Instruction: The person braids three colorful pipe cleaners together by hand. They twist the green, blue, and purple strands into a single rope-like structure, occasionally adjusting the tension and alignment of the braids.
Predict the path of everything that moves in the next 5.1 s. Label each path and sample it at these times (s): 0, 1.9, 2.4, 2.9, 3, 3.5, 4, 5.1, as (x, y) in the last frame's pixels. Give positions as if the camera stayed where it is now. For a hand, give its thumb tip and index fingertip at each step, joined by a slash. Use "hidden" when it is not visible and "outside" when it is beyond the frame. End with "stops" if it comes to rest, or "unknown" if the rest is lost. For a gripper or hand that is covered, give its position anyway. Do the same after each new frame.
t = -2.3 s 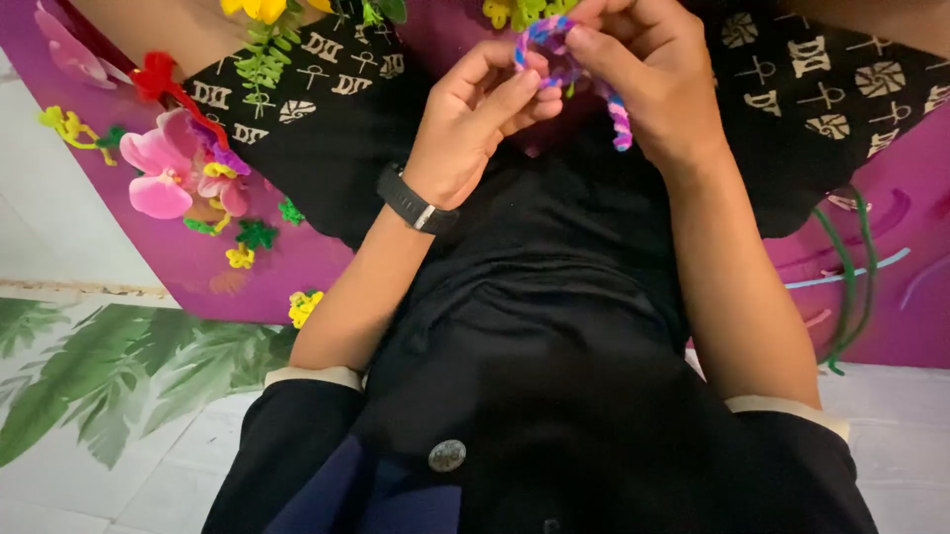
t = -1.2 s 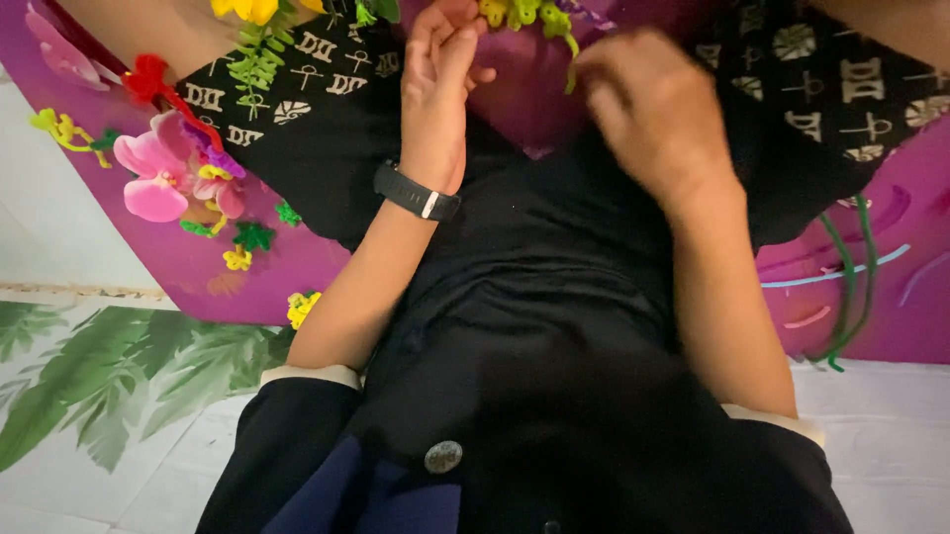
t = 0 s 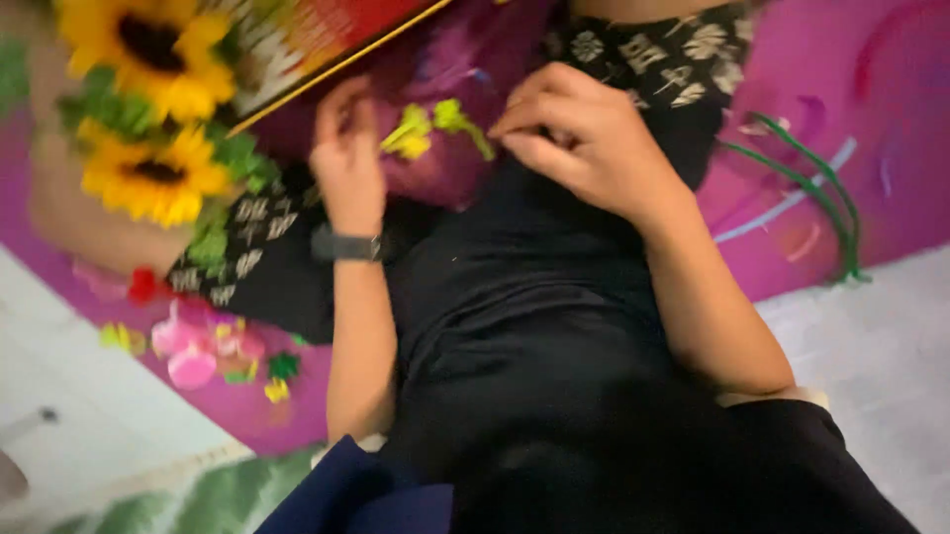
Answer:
green pipe cleaner: (825, 175) (825, 175) (825, 175) (849, 341) (854, 373) outside (573, 178) (430, 144)
light blue pipe cleaner: (787, 202) (787, 202) (787, 202) (787, 202) (787, 202) (828, 256) (528, 218) (437, 250)
purple pipe cleaner: hidden hidden hidden hidden (853, 385) (761, 340) (599, 260) (533, 283)
left hand: (366, 113)/(363, 84) (339, 75)/(349, 62) (353, 76)/(362, 63) (364, 76)/(380, 65) (368, 77)/(384, 66) (389, 99)/(401, 83) (484, 152)/(502, 118) (425, 166)/(421, 150)

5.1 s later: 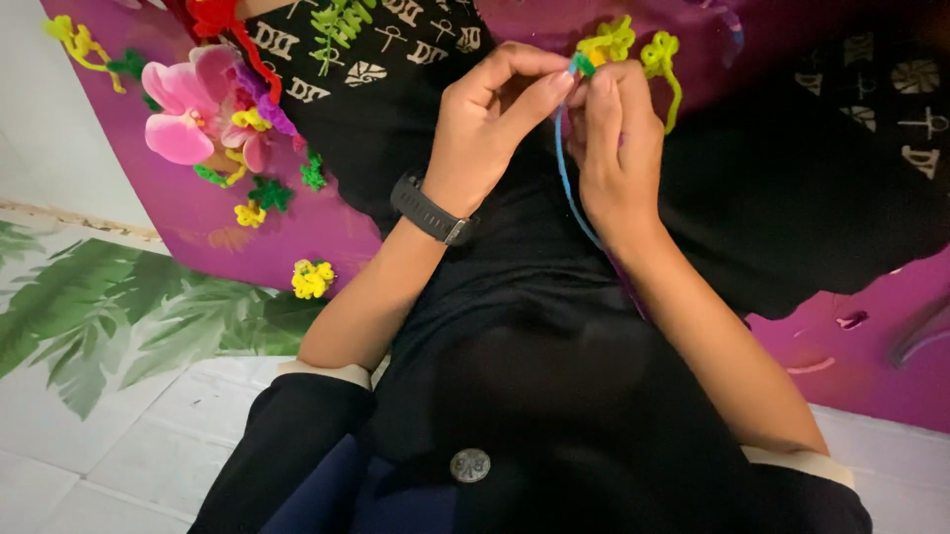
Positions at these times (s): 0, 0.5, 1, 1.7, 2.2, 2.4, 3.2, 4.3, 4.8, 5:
green pipe cleaner: (583, 67) (565, 68) (437, 228) (554, 264) (563, 271) (566, 272) (558, 268) (545, 268) (512, 270) (507, 270)
light blue pipe cleaner: (568, 193) (563, 182) (420, 237) (526, 263) (533, 273) (536, 273) (508, 293) (480, 297) (476, 296) (473, 295)
purple pipe cleaner: (617, 267) (612, 255) (614, 260) (619, 269) (648, 273) (650, 274) (643, 287) (589, 325) (596, 331) (595, 336)
left hand: (560, 90)/(564, 70) (549, 85)/(554, 68) (282, 141)/(279, 120) (605, 138)/(617, 106) (623, 158)/(634, 144) (626, 161)/(636, 144) (628, 185)/(633, 173) (603, 194)/(599, 190) (599, 202)/(593, 207) (585, 207)/(594, 219)
right hand: (600, 80)/(580, 99) (572, 94)/(563, 114) unknown

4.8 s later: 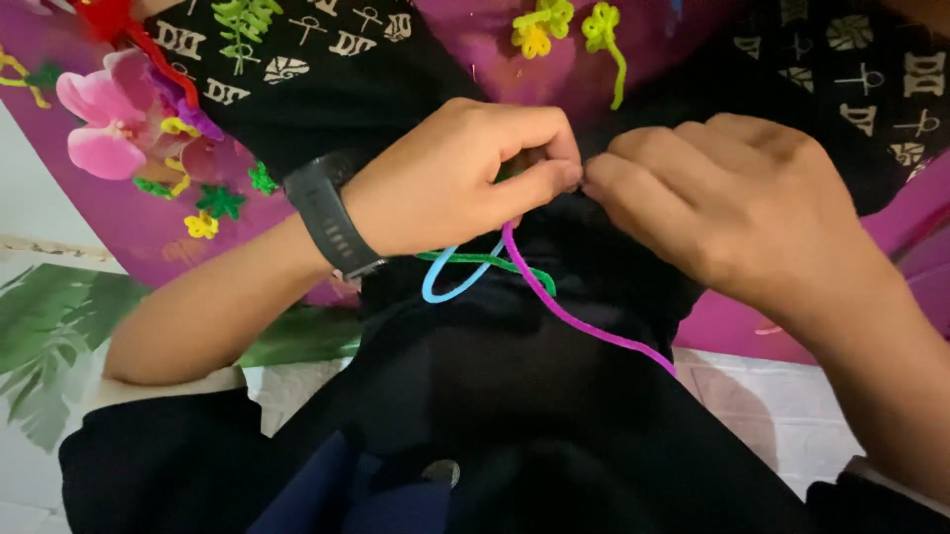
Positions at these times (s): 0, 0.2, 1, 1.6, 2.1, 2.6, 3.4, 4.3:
green pipe cleaner: (475, 258) (470, 259) (521, 267) (464, 258) (542, 272) (466, 260) (550, 274) (529, 268)
light blue pipe cleaner: (436, 289) (433, 288) (448, 283) (413, 263) (416, 263) (418, 262) hidden hidden
purple pipe cleaner: (567, 317) (566, 323) (577, 323) (573, 332) (595, 312) (570, 326) (589, 306) (568, 339)
left hand: (565, 181)/(560, 186) (552, 186)/(562, 199) (568, 187)/(571, 182) (544, 207)/(554, 221) (567, 193)/(575, 181) (546, 199)/(545, 217) (566, 195)/(572, 199) (561, 210)/(550, 220)
right hand: (612, 156)/(610, 160) (616, 150)/(616, 164) (603, 183)/(606, 189) (609, 183)/(598, 189) (603, 184)/(593, 195) (590, 167)/(597, 167) (605, 205)/(611, 235) (582, 191)/(606, 192)

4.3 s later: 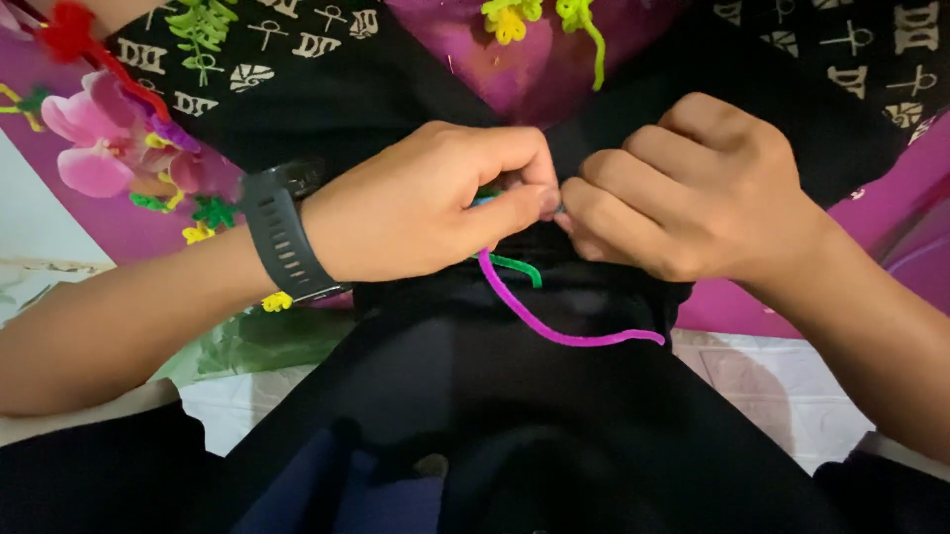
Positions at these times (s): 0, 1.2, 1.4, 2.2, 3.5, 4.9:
green pipe cleaner: (508, 263) (457, 283) (447, 277) (469, 270) (450, 268) (468, 269)
light blue pipe cleaner: hidden (425, 254) (413, 229) (480, 244) (484, 219) (426, 267)
purple pipe cleaner: (552, 335) (763, 121) outside (817, 224) (839, 223) (544, 257)
left hand: (536, 201)/(525, 212) (551, 104)/(606, 15) (520, 109)/(577, 21) (564, 106)/(568, 49) (562, 127)/(574, 92) (543, 70)/(567, 29)
right hand: (561, 177)/(586, 176) (558, 296)/(567, 289) (539, 290)/(531, 200) (610, 114)/(609, 75) (615, 104)/(604, 77) (533, 160)/(514, 168)

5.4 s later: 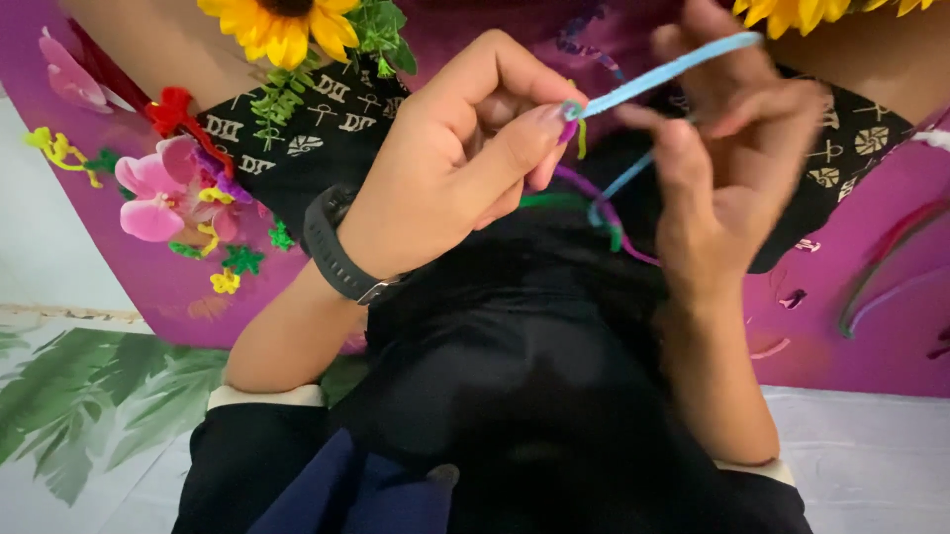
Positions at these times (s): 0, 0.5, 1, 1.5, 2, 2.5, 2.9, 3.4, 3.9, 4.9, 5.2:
green pipe cleaner: (552, 200) (485, 240) (523, 255) (521, 257) (495, 203) (586, 238) (592, 230) (608, 234) (532, 229) (715, 96) (641, 138)
light blue pipe cleaner: (705, 56) (664, 147) (647, 273) (666, 180) (837, 320) (907, 256) (695, 106) (712, 26) (649, 221) (562, 247) (574, 263)
purple pipe cleaner: (591, 190) (549, 207) (576, 212) (574, 221) (593, 223) hidden hidden hidden hidden (518, 100) (555, 204)
left hand: (552, 127)/(566, 111) (536, 128)/(544, 118) (594, 165)/(603, 153) (587, 160)/(597, 150) (553, 140)/(591, 118) (609, 124)/(621, 78) (627, 89)/(625, 47) (625, 45)/(634, 6) (592, 71)/(593, 63) (548, 121)/(554, 97) (583, 148)/(596, 128)
right hand: (664, 129)/(725, 113) (731, 222)/(719, 167) (612, 171)/(639, 138) (611, 162)/(628, 136) (622, 131)/(628, 124) (643, 101)/(647, 85) (663, 117)/(664, 54) (686, 48)/(717, 20) (606, 121)/(653, 78) (779, 121)/(808, 81) (614, 163)/(625, 126)

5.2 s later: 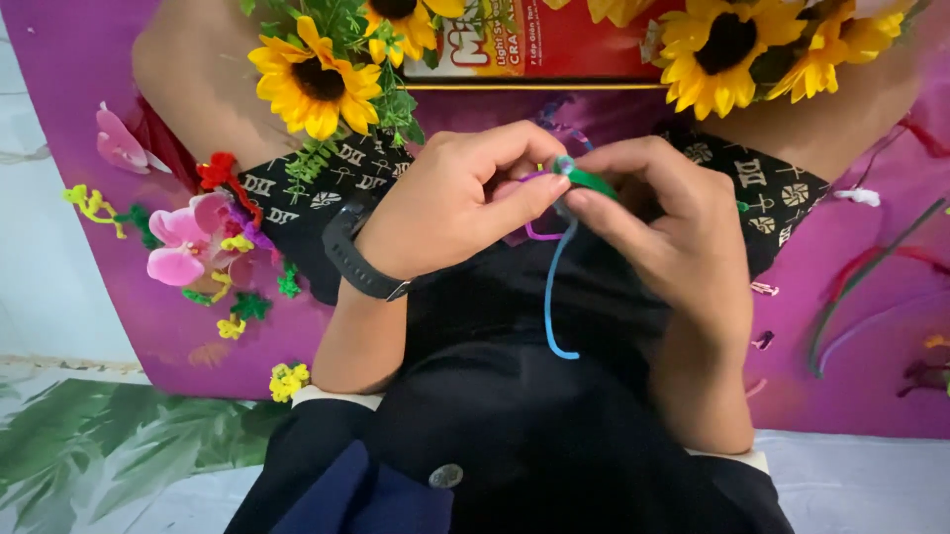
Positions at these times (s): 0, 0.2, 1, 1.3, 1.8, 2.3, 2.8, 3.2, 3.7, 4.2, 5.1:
green pipe cleaner: (597, 184) (612, 187) (627, 194) (591, 210) (473, 191) (598, 234) (579, 228) (577, 238) (579, 240) (569, 244) (625, 236)
light blue pipe cleaner: (551, 279) (560, 281) (565, 294) (547, 293) (496, 274) (526, 270) (536, 266) (531, 264) (531, 263) (523, 268) (535, 272)
purple pipe cleaner: (534, 233) (534, 231) (555, 227) (511, 283) (443, 260) (489, 253) (471, 212) (469, 210) (468, 210) (457, 215) (478, 246)
left hand: (553, 191)/(562, 176) (556, 187)/(564, 171) (541, 205)/(585, 193) (525, 223)/(544, 207) (429, 185)/(429, 172) (511, 168)/(512, 150) (116, 101)/(109, 76) (223, 132)/(183, 87) (222, 115)/(214, 98) (16, 195)/outside outside
right hand: (579, 203)/(586, 176) (577, 194)/(596, 182) (585, 218)/(590, 208) (547, 235)/(550, 231) (439, 208)/(449, 202) (532, 159)/(530, 139) (549, 143)/(549, 130) (547, 148)/(548, 138) (546, 148)/(547, 137) (535, 154)/(537, 141) (525, 169)/(524, 157)

